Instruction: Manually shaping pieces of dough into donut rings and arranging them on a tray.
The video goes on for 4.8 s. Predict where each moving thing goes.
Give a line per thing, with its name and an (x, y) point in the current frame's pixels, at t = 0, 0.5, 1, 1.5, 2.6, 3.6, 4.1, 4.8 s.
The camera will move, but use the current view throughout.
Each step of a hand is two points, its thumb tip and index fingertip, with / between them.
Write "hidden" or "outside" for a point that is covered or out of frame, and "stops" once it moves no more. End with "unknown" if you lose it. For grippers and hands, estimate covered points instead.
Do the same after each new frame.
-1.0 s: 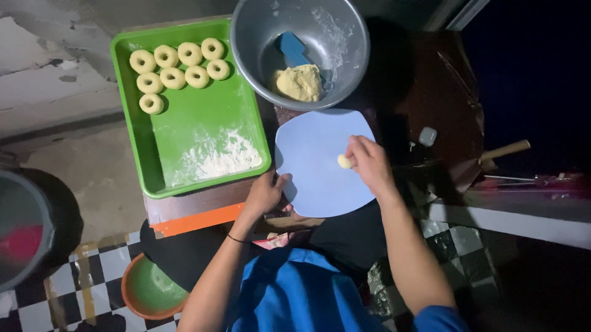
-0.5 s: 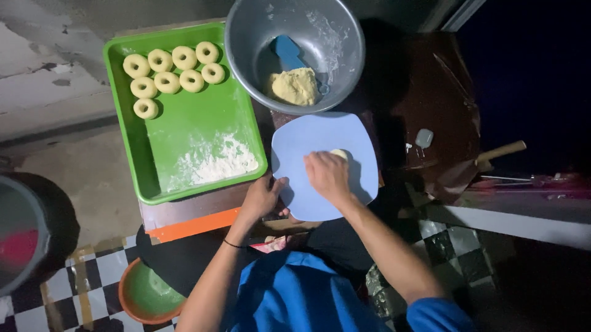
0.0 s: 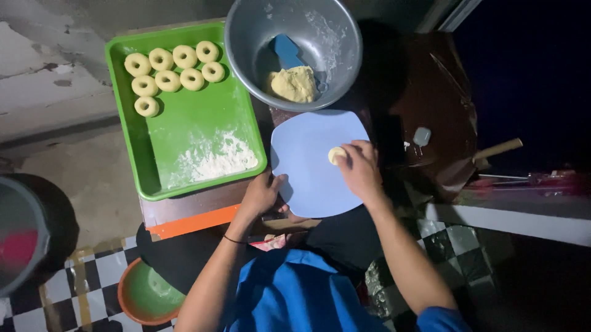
small pale dough ball: (337, 156) (319, 157) (323, 162) (329, 161) hidden (319, 165) hidden hidden
right hand: (336, 159)/(343, 148) (333, 150)/(331, 131) (314, 167)/(312, 153) (324, 163)/(332, 141) (302, 154)/(297, 139) (316, 155)/(317, 141) (316, 149)/(313, 134) (300, 137)/(302, 117)

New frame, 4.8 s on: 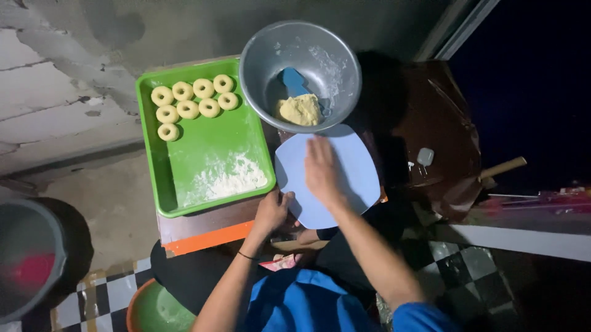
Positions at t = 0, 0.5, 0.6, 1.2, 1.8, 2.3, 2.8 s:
small pale dough ball: hidden hidden hidden (309, 177) (313, 206) (316, 215) (315, 208)
left hand: (291, 193)/(285, 196) (293, 195)/(285, 199) (292, 194)/(285, 199) (293, 192)/(285, 195) (297, 206)/(298, 195) (306, 225)/(305, 216) (310, 221)/(306, 213)
right hand: (307, 160)/(308, 142) (312, 159)/(317, 147) (303, 161)/(305, 146) (312, 175)/(306, 166) (327, 203)/(315, 186) (324, 230)/(331, 217) (319, 223)/(324, 201)

